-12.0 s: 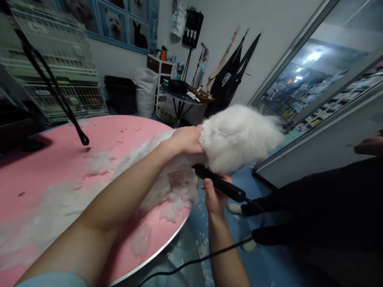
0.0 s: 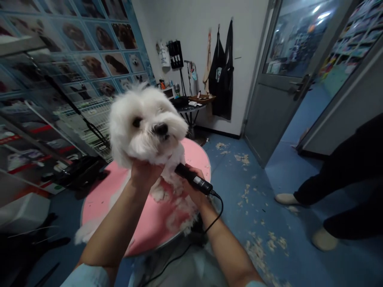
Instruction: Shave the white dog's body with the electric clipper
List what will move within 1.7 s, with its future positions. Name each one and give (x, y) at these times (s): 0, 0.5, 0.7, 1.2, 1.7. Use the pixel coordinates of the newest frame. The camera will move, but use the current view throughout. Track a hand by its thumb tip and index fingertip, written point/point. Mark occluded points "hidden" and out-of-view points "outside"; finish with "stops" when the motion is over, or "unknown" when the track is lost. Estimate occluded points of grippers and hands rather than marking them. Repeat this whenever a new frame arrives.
black corded electric clipper: (194, 179) (196, 180) (205, 182) (201, 184) (202, 170)
fluffy white dog: (153, 140) (156, 137) (159, 136) (159, 133) (159, 136)
left hand: (141, 135)/(152, 126) (149, 135)/(157, 129) (155, 137)/(161, 129) (158, 137)/(163, 127) (169, 135)/(163, 132)
right hand: (184, 179)/(188, 170) (186, 180)/(190, 173) (193, 179)/(198, 174) (187, 181)/(192, 175) (186, 171)/(195, 162)

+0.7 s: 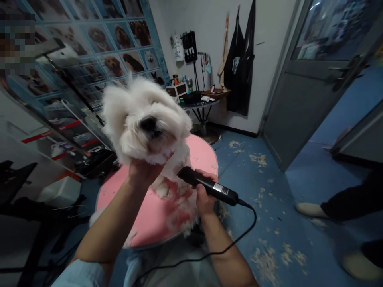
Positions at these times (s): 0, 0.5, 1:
black corded electric clipper: (207, 185) (203, 187) (202, 173)
left hand: (145, 136)/(157, 127) (145, 137)/(159, 125) (163, 134)/(162, 130)
right hand: (194, 181)/(200, 176) (187, 183)/(193, 176) (184, 173)/(196, 163)

